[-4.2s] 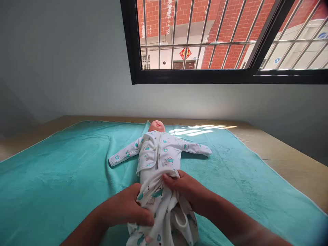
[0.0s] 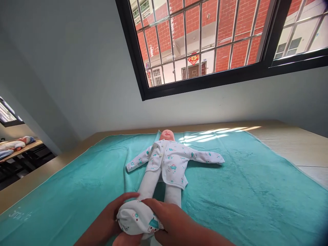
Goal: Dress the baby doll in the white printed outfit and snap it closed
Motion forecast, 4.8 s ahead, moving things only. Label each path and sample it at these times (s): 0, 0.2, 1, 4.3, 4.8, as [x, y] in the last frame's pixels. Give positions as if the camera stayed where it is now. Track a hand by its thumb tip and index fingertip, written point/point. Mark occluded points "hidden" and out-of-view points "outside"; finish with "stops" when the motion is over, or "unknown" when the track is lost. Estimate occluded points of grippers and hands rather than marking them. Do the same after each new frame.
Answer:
white printed baby pants: [138, 219] [140, 219] [157, 208] [168, 170] [167, 168]
white printed baby shirt: [169, 160] [169, 160] [167, 157] [154, 150] [154, 150]
baby doll: [165, 171] [165, 169] [161, 158] stops
right hand: [155, 235]/[139, 210] [150, 243]/[145, 219] [192, 165]/[188, 168] [186, 168]/[179, 158] [186, 167]/[181, 146]

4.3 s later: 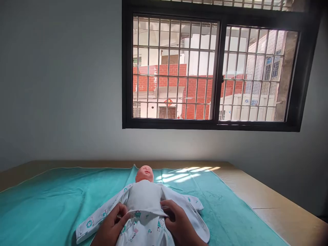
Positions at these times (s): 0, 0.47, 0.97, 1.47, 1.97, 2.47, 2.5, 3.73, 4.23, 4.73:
white printed baby pants: [146, 229] [143, 225] [142, 213] [144, 222] [143, 234] [142, 234] [141, 234] [143, 221] [143, 226] [150, 229]
baby doll: [146, 205] [146, 205] [143, 196] [145, 197] [144, 202] [144, 203] [144, 203] [144, 195] [143, 195] [147, 197]
left hand: [131, 211]/[126, 220] [128, 208]/[126, 217] [128, 195]/[130, 201] [127, 196]/[128, 199] [132, 195]/[131, 197] [130, 195]/[134, 196] [129, 195]/[133, 198] [131, 213]/[136, 206] [135, 204]/[139, 203] [136, 202]/[139, 203]
right hand: [167, 221]/[160, 207] [167, 221]/[161, 188] [164, 203]/[160, 192] [164, 200]/[162, 191] [160, 196]/[162, 205] [150, 188]/[153, 194] [150, 187]/[152, 193] [160, 205]/[155, 205] [160, 205]/[159, 206] [162, 198]/[163, 206]

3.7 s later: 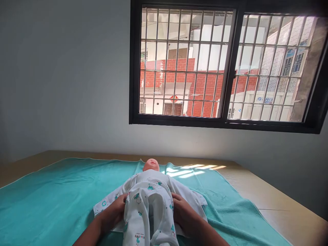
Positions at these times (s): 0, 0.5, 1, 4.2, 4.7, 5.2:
white printed baby pants: [150, 210] [150, 215] [156, 219] [159, 222] [159, 223] [156, 222]
baby doll: [151, 188] [150, 188] [153, 190] [153, 196] stops
left hand: [139, 202]/[144, 197] [143, 195]/[146, 195] [144, 193]/[146, 195] [133, 215]/[139, 209] [134, 231]/[141, 229] unknown
right hand: [166, 198]/[161, 197] [166, 198]/[165, 199] [168, 192]/[168, 199] [171, 225]/[165, 216] [181, 225]/[180, 232] [182, 237]/outside

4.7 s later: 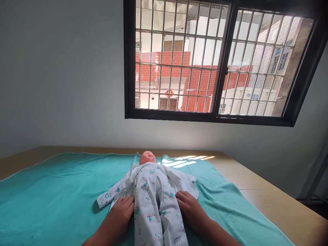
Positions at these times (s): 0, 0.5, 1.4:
white printed baby shirt: [151, 180] [151, 180] [149, 186]
right hand: [175, 205]/[174, 210] [176, 213]/[177, 223] [190, 183]/[190, 186]

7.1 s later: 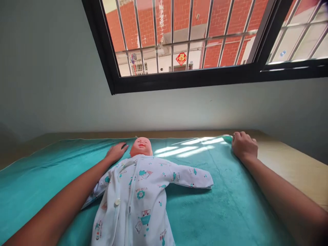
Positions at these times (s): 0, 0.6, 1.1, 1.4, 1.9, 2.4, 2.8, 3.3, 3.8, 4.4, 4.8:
white printed baby shirt: [134, 198] [134, 198] [134, 198] [139, 194] [143, 189] [142, 191] [141, 192] [142, 188] [138, 190] [141, 190] [141, 190]
teal towel: [131, 198] [121, 199] stops
left hand: [127, 144]/[127, 144] outside outside [120, 165]/[120, 168] [123, 165]/[125, 163] [119, 159]/[122, 165] [111, 186]/[116, 182] [112, 171]/[111, 172] [108, 160]/[112, 157] [122, 157]/[128, 158] [133, 157]/[136, 161]
right hand: [233, 137]/[234, 138] outside outside [130, 166]/[136, 169] [140, 160]/[144, 162] [146, 160]/[144, 164] [140, 159]/[141, 157] [139, 159]/[141, 157] unknown

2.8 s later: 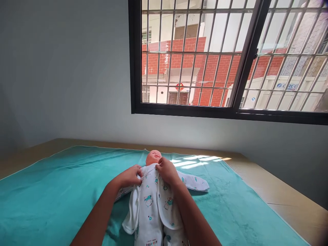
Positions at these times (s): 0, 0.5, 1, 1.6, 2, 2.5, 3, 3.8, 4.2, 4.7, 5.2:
left hand: [140, 183]/[142, 181] [139, 173]/[138, 174] [140, 164]/[141, 162] [151, 162]/[152, 164] [156, 163]/[157, 167] [158, 163]/[159, 165] [159, 165]/[159, 168] [157, 165]/[158, 165] [159, 165]/[158, 165] [159, 168]/[157, 164] [158, 169]/[158, 164]

